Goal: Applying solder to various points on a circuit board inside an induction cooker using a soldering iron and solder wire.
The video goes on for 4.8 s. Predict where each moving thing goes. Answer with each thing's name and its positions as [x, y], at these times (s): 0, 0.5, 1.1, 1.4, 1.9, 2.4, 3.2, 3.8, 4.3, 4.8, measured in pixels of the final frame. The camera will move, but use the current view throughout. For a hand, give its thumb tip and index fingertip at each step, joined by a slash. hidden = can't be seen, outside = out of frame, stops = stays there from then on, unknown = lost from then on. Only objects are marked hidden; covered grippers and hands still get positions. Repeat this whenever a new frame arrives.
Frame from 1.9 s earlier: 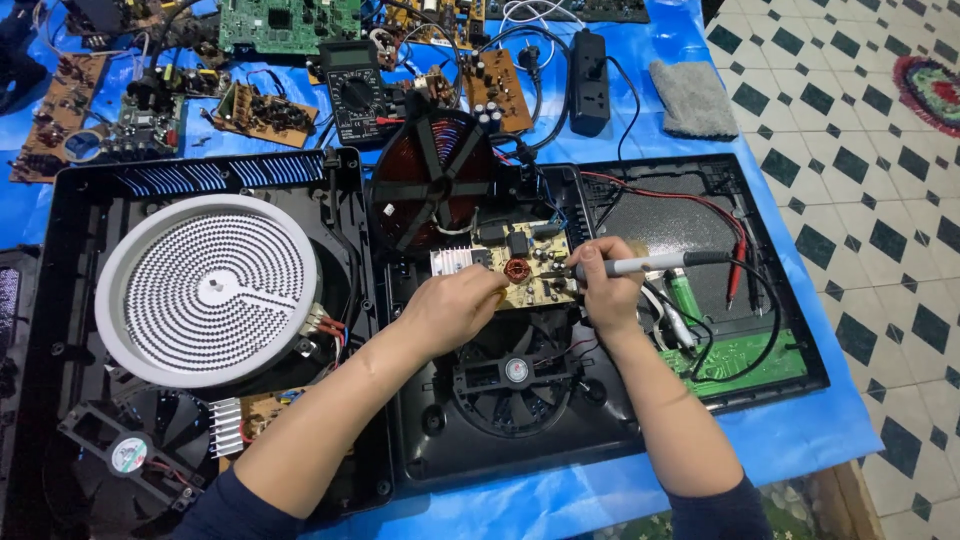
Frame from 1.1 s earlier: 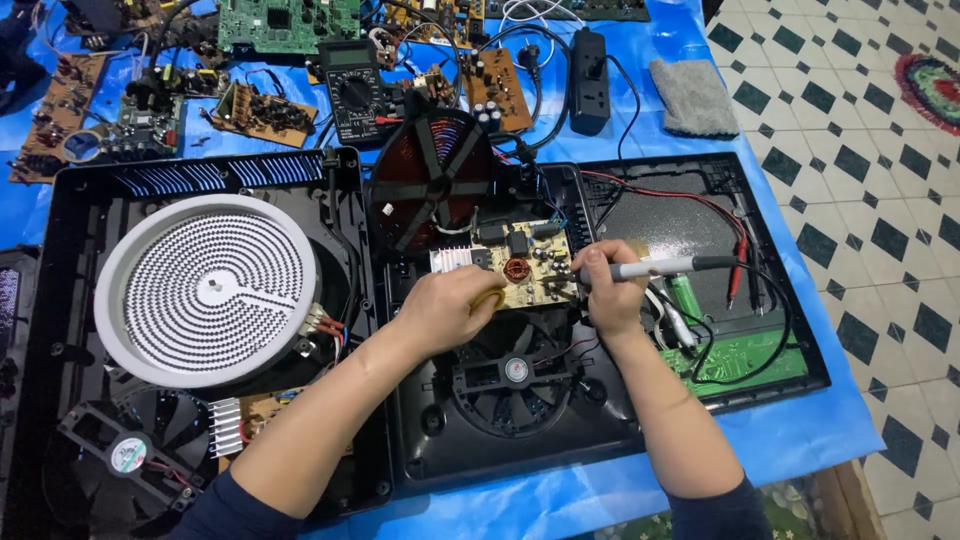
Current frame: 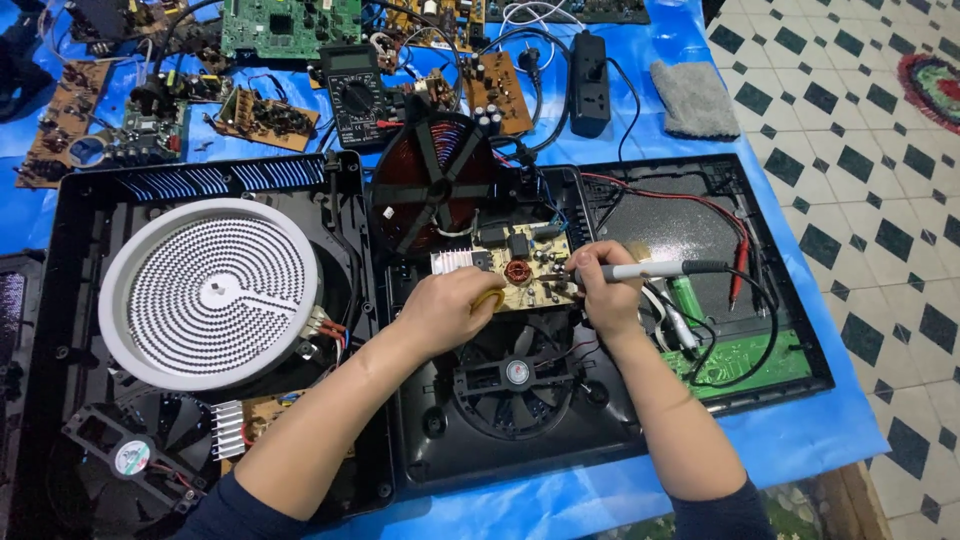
gray soldering iron: [634, 270] [647, 274] [645, 273] [645, 273] [648, 276] [670, 281] [662, 278] [661, 272] [670, 283] [665, 279]
yellow solder wire spool: [487, 300] [496, 300] hidden hidden hidden [535, 280] [532, 278] [535, 280] [532, 276] [535, 284]
left hand: [490, 297]/[504, 285] [497, 295]/[513, 283] [510, 292]/[522, 282] [508, 295]/[520, 284] [512, 294]/[525, 281] [533, 281]/[543, 270] stops
right hand: [582, 247]/[584, 267] [604, 244]/[596, 270] [602, 246]/[593, 268] [603, 246]/[595, 267] [610, 247]/[601, 268] [625, 246]/[615, 266] stops

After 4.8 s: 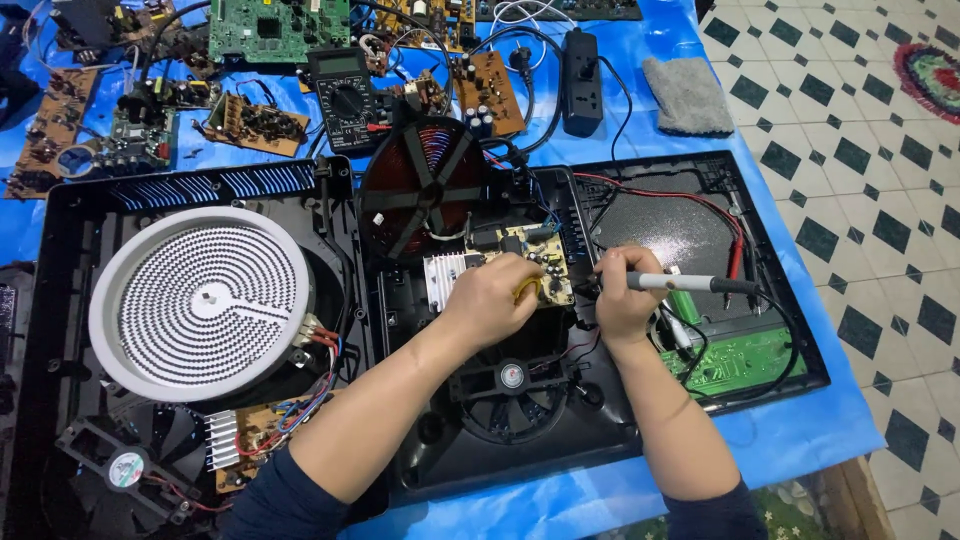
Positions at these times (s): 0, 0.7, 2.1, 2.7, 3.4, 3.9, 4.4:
gray soldering iron: [657, 282] [657, 284] [655, 281] [676, 280] [654, 284] [670, 272] [680, 292]
yellow solder wire spool: [526, 288] [524, 283] [523, 285] [511, 249] [537, 283] [528, 265] hidden
left hand: [529, 285]/[539, 276] [523, 280]/[533, 272] [524, 285]/[533, 277] [515, 248]/[523, 227] [545, 282]/[550, 254] [523, 256]/[532, 239] [506, 265]/[519, 266]
right hand: [613, 250]/[606, 273] [611, 250]/[604, 275] [609, 249]/[602, 276] [637, 248]/[607, 249] [598, 264]/[596, 268] [621, 247]/[616, 264] [660, 264]/[613, 278]

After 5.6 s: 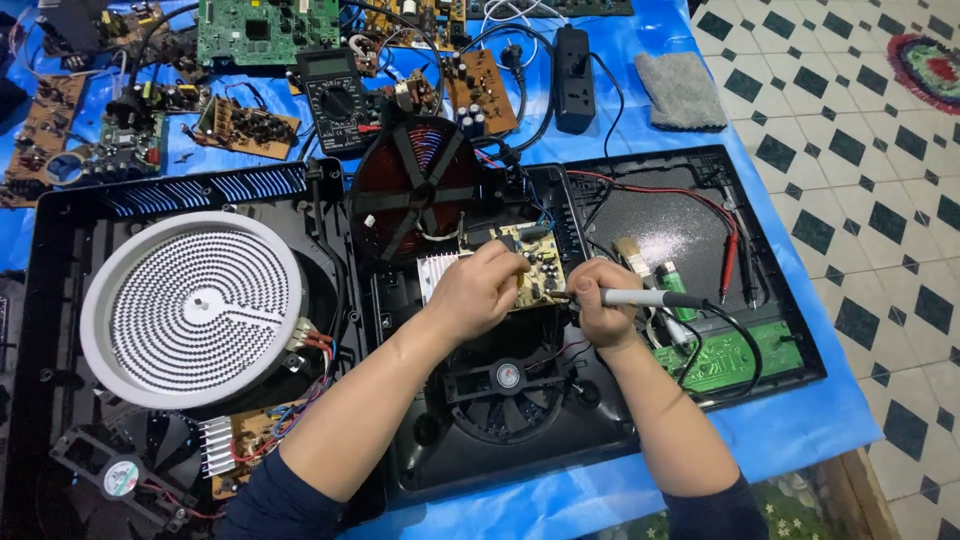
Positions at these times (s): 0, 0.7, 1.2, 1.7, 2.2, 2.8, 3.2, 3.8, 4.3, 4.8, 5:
gray soldering iron: [626, 297] [623, 293] [627, 293] [633, 289] [619, 297] [624, 295] [630, 293] [646, 296] [635, 294] stops
right hand: [582, 270]/[574, 301] [570, 266]/[568, 294] [578, 266]/[571, 295] [590, 267]/[577, 296] [561, 271]/[561, 292] [568, 272]/[565, 295] [575, 271]/[568, 297] [599, 274]/[582, 300] [586, 277]/[572, 300] [569, 279]/[563, 298] [574, 277]/[566, 298]

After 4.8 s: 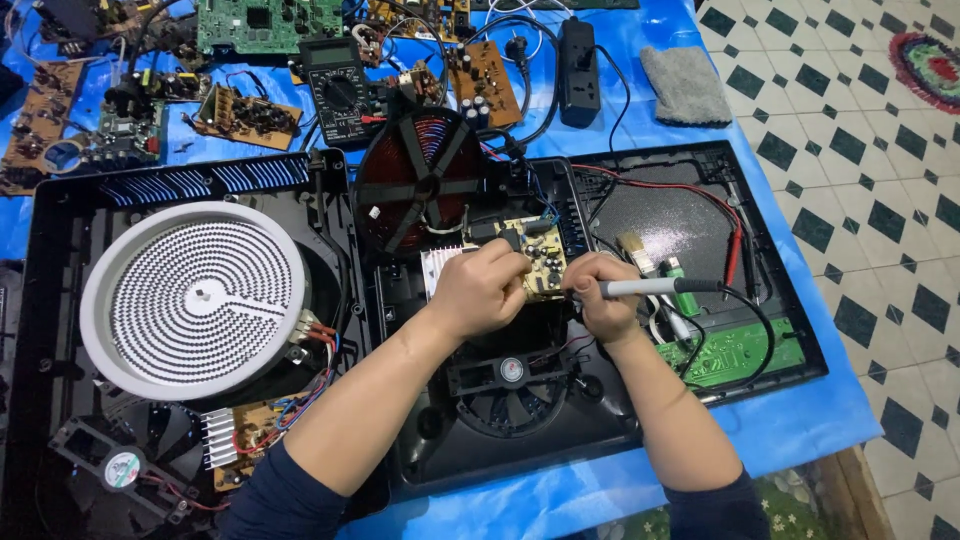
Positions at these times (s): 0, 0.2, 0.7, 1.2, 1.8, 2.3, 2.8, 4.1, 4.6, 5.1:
gray soldering iron: [630, 287] [633, 286] [629, 286] [630, 286] [664, 285] [647, 279] [641, 277] [637, 272] [632, 263] [631, 262]
right hand: [574, 274]/[567, 293] [578, 272]/[569, 293] [569, 279]/[563, 293] [573, 280]/[561, 294] [628, 251]/[602, 280] [598, 251]/[591, 285] [592, 252]/[586, 284] [575, 282]/[588, 265] [575, 276]/[580, 261] [577, 270]/[576, 261]

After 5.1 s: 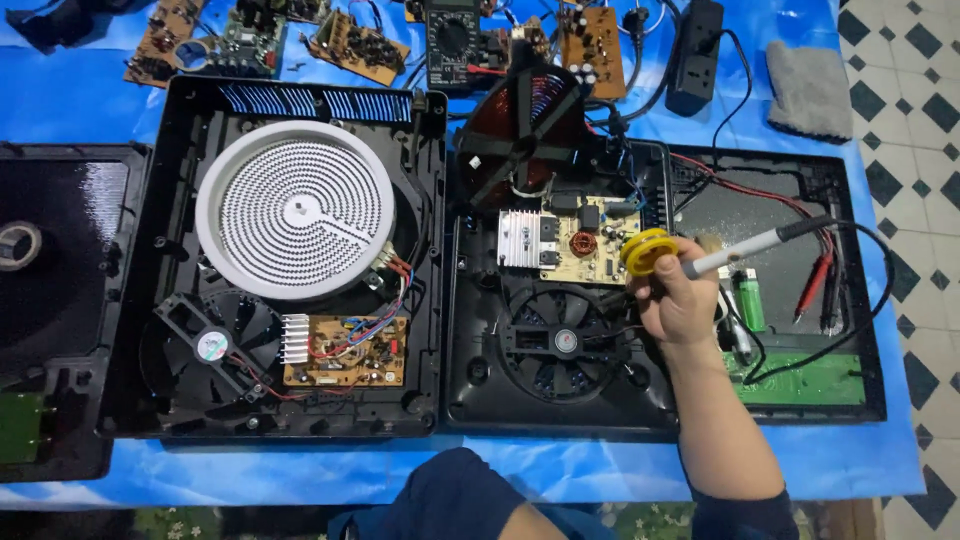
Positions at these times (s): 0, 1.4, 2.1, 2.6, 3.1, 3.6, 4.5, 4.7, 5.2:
gray soldering iron: [727, 255] [703, 254] [798, 255] [744, 270] [733, 266] [750, 266] [738, 265] stops
yellow solder wire spool: [648, 252] [550, 269] [604, 232] [613, 250] [615, 257] [608, 239] [603, 231] stops
left hand: outside [552, 265]/[563, 244] [617, 231]/[624, 225] [624, 246]/[628, 241] [628, 253]/[632, 247] [620, 235]/[625, 229] [616, 226]/[617, 221] stops
right hand: [666, 252]/[665, 243] [632, 240]/[638, 261] [768, 226]/[723, 237] [726, 238]/[692, 250] [713, 234]/[685, 252] [726, 226]/[696, 243] [699, 223]/[680, 243] [712, 226]/[682, 238] [694, 222]/[673, 235]

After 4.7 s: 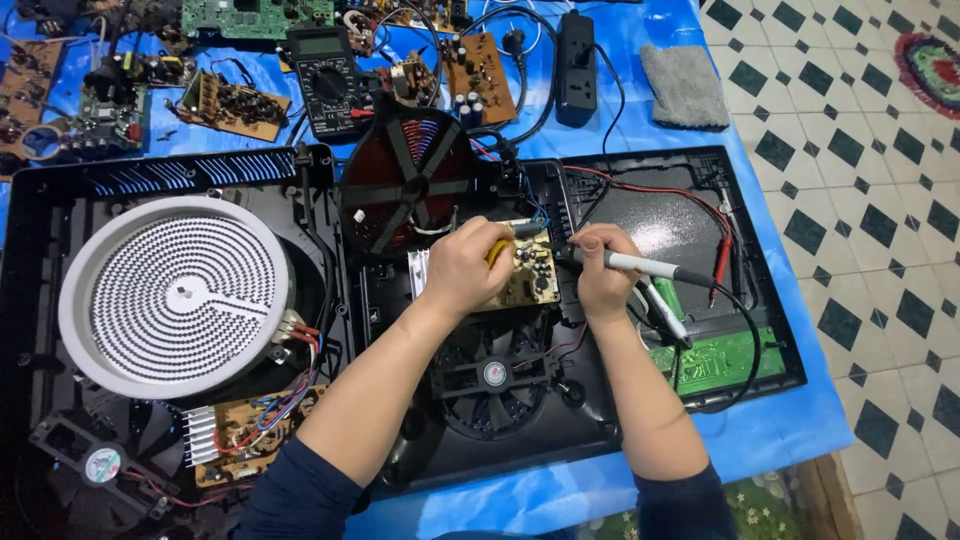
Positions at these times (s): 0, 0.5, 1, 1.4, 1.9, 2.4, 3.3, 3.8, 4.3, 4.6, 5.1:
gray soldering iron: [630, 262] [626, 260] [623, 268] [621, 267] [634, 268] [559, 217] [562, 223] [583, 222] [588, 217] stops
yellow solder wire spool: [499, 252] [496, 251] [490, 247] [487, 247] [478, 234] [479, 238] [481, 233] [477, 232] [472, 238] [479, 242] [481, 247]
left hand: [509, 244]/[509, 241] [506, 243]/[509, 240] [493, 238]/[498, 235] [491, 237]/[496, 235] [479, 226]/[485, 223] [485, 229]/[488, 225] [486, 228]/[490, 224] [480, 228]/[487, 222] [479, 235]/[484, 233] [483, 239]/[490, 236] [489, 241]/[492, 237]
right hand: [599, 231]/[578, 245] [585, 230]/[571, 243] [576, 237]/[570, 246] [573, 237]/[569, 249] [569, 229]/[574, 228] [527, 203]/[530, 221] [520, 202]/[524, 219] [543, 199]/[543, 223] [547, 197]/[547, 222] stops

